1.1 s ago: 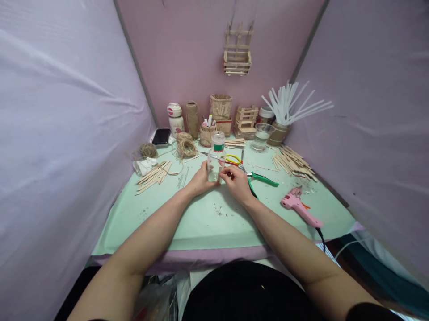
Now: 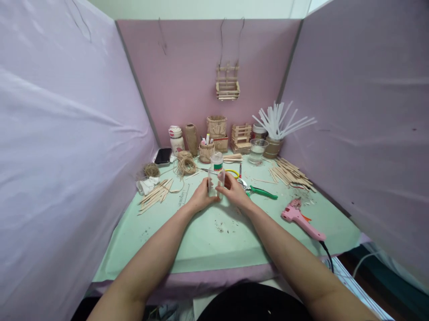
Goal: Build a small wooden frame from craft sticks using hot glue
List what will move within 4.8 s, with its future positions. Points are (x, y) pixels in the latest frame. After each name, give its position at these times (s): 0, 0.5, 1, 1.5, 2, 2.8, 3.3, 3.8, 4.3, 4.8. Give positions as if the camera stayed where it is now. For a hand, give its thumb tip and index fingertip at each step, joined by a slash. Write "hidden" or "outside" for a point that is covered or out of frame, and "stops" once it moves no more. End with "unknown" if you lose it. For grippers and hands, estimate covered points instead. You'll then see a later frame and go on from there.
pen with red cap: (240, 169) (240, 169) (240, 169) (240, 169) (240, 169) (238, 168) (237, 166) (250, 170) (243, 186) (242, 189)
right hand: (216, 187)/(218, 171) (215, 188)/(218, 174) (216, 188)/(217, 174) (216, 189)/(218, 174) (215, 189)/(218, 173) (237, 167)/(240, 164) (241, 158)/(237, 159) (239, 169)/(240, 173) (228, 181)/(228, 178) (226, 184)/(228, 183)

